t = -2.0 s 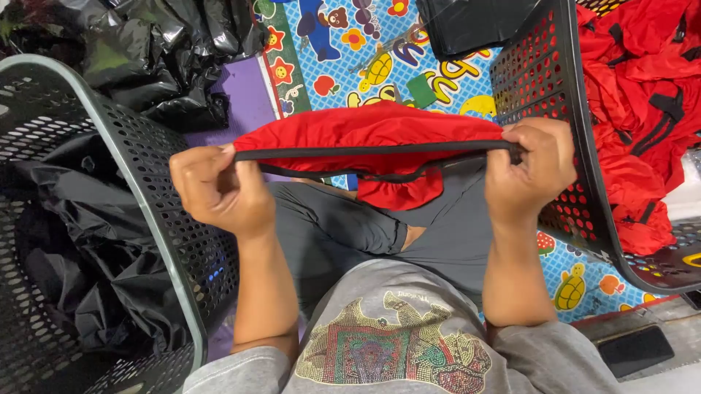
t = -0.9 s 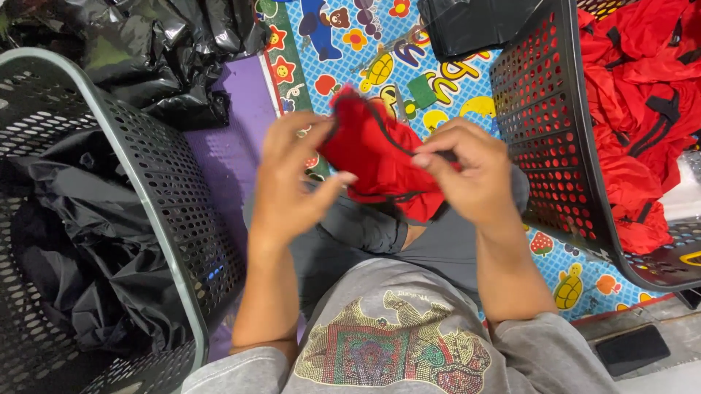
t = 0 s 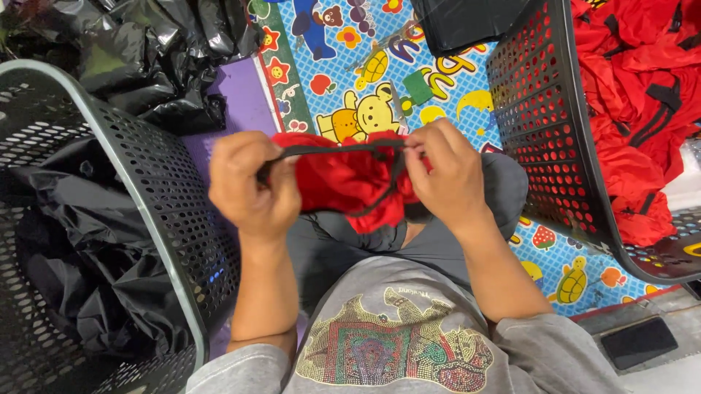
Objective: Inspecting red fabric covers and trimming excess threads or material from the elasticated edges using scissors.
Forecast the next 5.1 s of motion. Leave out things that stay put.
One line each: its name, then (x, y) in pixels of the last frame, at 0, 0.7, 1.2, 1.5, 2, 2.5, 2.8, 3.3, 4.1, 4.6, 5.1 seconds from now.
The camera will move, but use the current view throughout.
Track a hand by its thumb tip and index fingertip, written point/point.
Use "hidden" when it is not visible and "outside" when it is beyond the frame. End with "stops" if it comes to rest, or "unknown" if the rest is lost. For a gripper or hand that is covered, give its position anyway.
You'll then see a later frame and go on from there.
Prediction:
red fabric cover with black elastic trim: (348, 181) (362, 187) (364, 165) (392, 151) (367, 196) (370, 206) (378, 194) (383, 142) (365, 194) (358, 201) (359, 195)
left hand: (297, 145)/(289, 151) (315, 155)/(322, 149) (266, 151)/(274, 145) (230, 169)/(255, 170) (271, 163)/(288, 162) (270, 167)/(280, 173) (322, 162)/(316, 131) (396, 178)/(386, 153) (373, 189)/(375, 178) (366, 178)/(373, 171) (360, 179)/(358, 175)
right hand: (404, 143)/(405, 143) (408, 160)/(418, 153) (426, 151)/(434, 158) (480, 151)/(470, 182) (412, 187)/(419, 179) (437, 168)/(434, 184) (418, 169)/(413, 175) (399, 170)/(394, 165) (378, 171)/(372, 179) (374, 170)/(372, 173) (371, 167)/(371, 180)

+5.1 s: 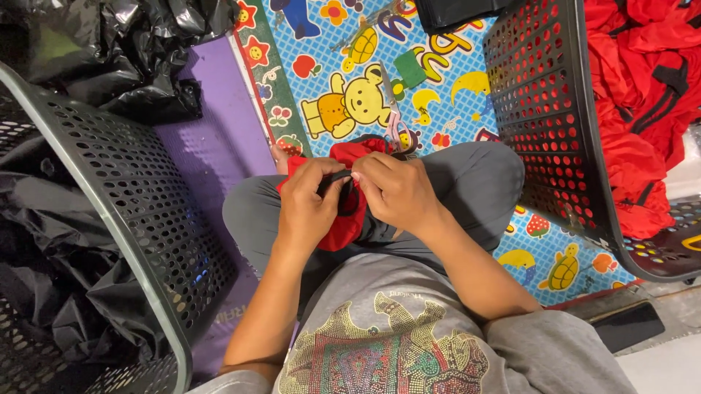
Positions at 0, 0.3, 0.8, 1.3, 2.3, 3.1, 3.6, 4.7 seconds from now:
red fabric cover with black elastic trim: (345, 194) (339, 196) (338, 194) (348, 180) (341, 171) (323, 169) (330, 176) (324, 181)
pink-handled scissors: (393, 105) (393, 105) (393, 105) (393, 105) (380, 111) (379, 162) (344, 213) (356, 207)
left hand: (346, 176)/(343, 172) (341, 177)/(344, 170) (343, 168)/(345, 156) (331, 156)/(330, 153) (304, 153)/(316, 150) (312, 165)/(313, 165) (312, 162)/(309, 167) (318, 169)/(316, 162)
right hand: (358, 165)/(357, 178) (358, 165)/(354, 169) (379, 134)/(376, 139) (395, 138)/(406, 136) (384, 136)/(397, 138) (401, 207)/(411, 171) (393, 242)/(404, 209) (422, 217)/(429, 200)

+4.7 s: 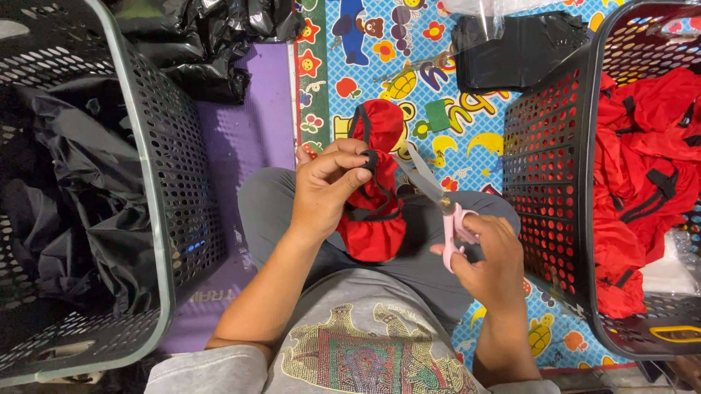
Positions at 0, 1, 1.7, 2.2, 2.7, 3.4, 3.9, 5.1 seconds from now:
pink-handled scissors: (445, 201) (490, 147) (444, 190) (434, 209) (443, 201) (441, 202) (434, 207) (429, 198)
left hand: (371, 172)/(370, 164) (392, 179)/(389, 169) (370, 161)/(373, 159) (369, 160)/(376, 166) (372, 164)/(377, 177) (371, 165)/(377, 172) (372, 168)/(374, 167) (370, 168)/(374, 162)
right hand: (445, 241)/(458, 226) (408, 165)/(425, 173) (413, 245)/(437, 220) (425, 259)/(438, 239) (447, 249)/(445, 228) (446, 251)/(449, 233) (444, 258)/(447, 238) (445, 246)/(448, 229)

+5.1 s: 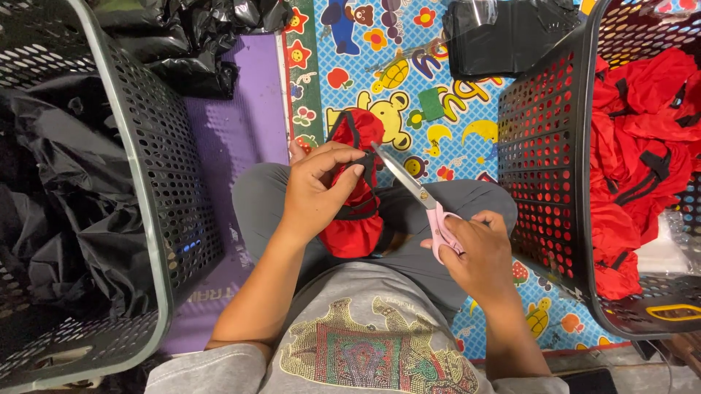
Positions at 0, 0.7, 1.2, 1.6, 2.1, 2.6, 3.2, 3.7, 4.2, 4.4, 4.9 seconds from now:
red fabric cover with black elastic trim: (355, 186) (358, 192) (359, 195) (357, 195) (357, 196) (357, 191) (324, 159) (359, 185) (379, 193) (376, 192) (381, 200)
pink-handled scissors: (425, 197) (419, 206) (420, 204) (439, 201) (422, 207) (436, 201) (422, 205) (417, 172) (438, 142) (464, 137) (446, 124)
left hand: (363, 164)/(367, 158) (355, 164)/(365, 163) (359, 164)/(366, 165) (355, 163)/(364, 164) (356, 164)/(364, 167) (356, 167)/(364, 167) (354, 160)/(352, 155) (378, 176)/(358, 173) (375, 175)/(384, 163) (373, 170)/(379, 165) (376, 179)/(386, 167)
right hand: (440, 239)/(443, 223) (435, 251)/(436, 230) (440, 246)/(438, 225) (450, 247)/(453, 229) (444, 249)/(441, 223) (458, 245)/(454, 226) (437, 249)/(442, 233) (397, 224)/(423, 203) (394, 182)/(413, 174) (398, 184)/(427, 172) (395, 184)/(413, 167)

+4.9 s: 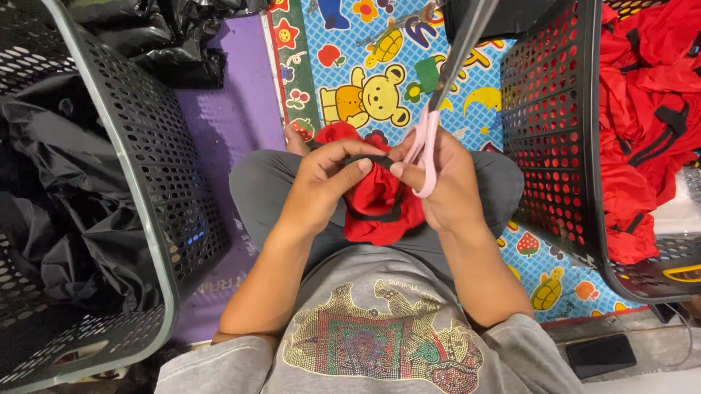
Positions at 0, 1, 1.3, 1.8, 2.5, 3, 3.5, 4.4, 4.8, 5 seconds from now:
red fabric cover with black elastic trim: (375, 184) (368, 166) (369, 169) (371, 173) (372, 168) (374, 172) (377, 174) stops
pink-handled scissors: (438, 96) (410, 124) (466, 96) (433, 119) (428, 162) (417, 196) (416, 192) (419, 192) (431, 189) (424, 196)
left hand: (368, 162)/(378, 149) (367, 157)/(369, 159) (362, 158)/(366, 161) (366, 164)/(372, 167) (348, 146)/(348, 151) (337, 144)/(342, 144) (342, 151)/(345, 152) (344, 155)/(347, 154) (345, 152)/(352, 149) (347, 154)/(355, 149)
right hand: (388, 165)/(406, 146) (382, 158)/(402, 153) (399, 150)/(424, 140) (383, 158)/(401, 152) (407, 223)/(425, 193) (429, 239)/(439, 215) (444, 229)/(442, 204) (447, 228)/(444, 207) (432, 242)/(443, 215) (435, 243)/(443, 214)

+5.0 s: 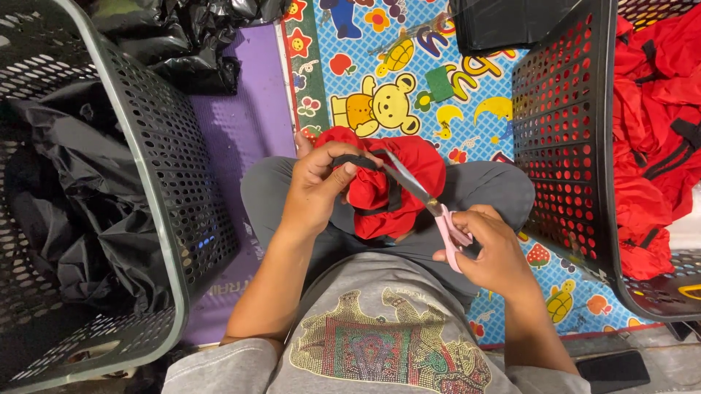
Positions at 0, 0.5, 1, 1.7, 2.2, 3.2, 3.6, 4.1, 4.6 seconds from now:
red fabric cover with black elastic trim: (387, 183) (386, 186) (384, 186) (383, 187) (365, 177) (374, 196) (379, 184) (383, 154) (349, 129)
pink-handled scissors: (432, 204) (425, 206) (432, 206) (423, 207) (426, 209) (457, 192) (440, 182) (431, 171) (416, 200)
left hand: (355, 160)/(363, 155) (353, 164)/(361, 160) (355, 163)/(363, 160) (353, 165)/(360, 162) (358, 171)/(367, 169) (360, 178)/(369, 175) (368, 172)/(372, 171) (374, 170)/(371, 162) (366, 165)/(363, 171)
right hand: (441, 250)/(450, 221) (451, 245)/(446, 219) (440, 255)/(449, 222) (451, 251)/(442, 224) (450, 253)/(449, 231) (450, 237)/(461, 219) (437, 229)/(450, 212) (409, 221)/(437, 202) (429, 240)/(438, 223)

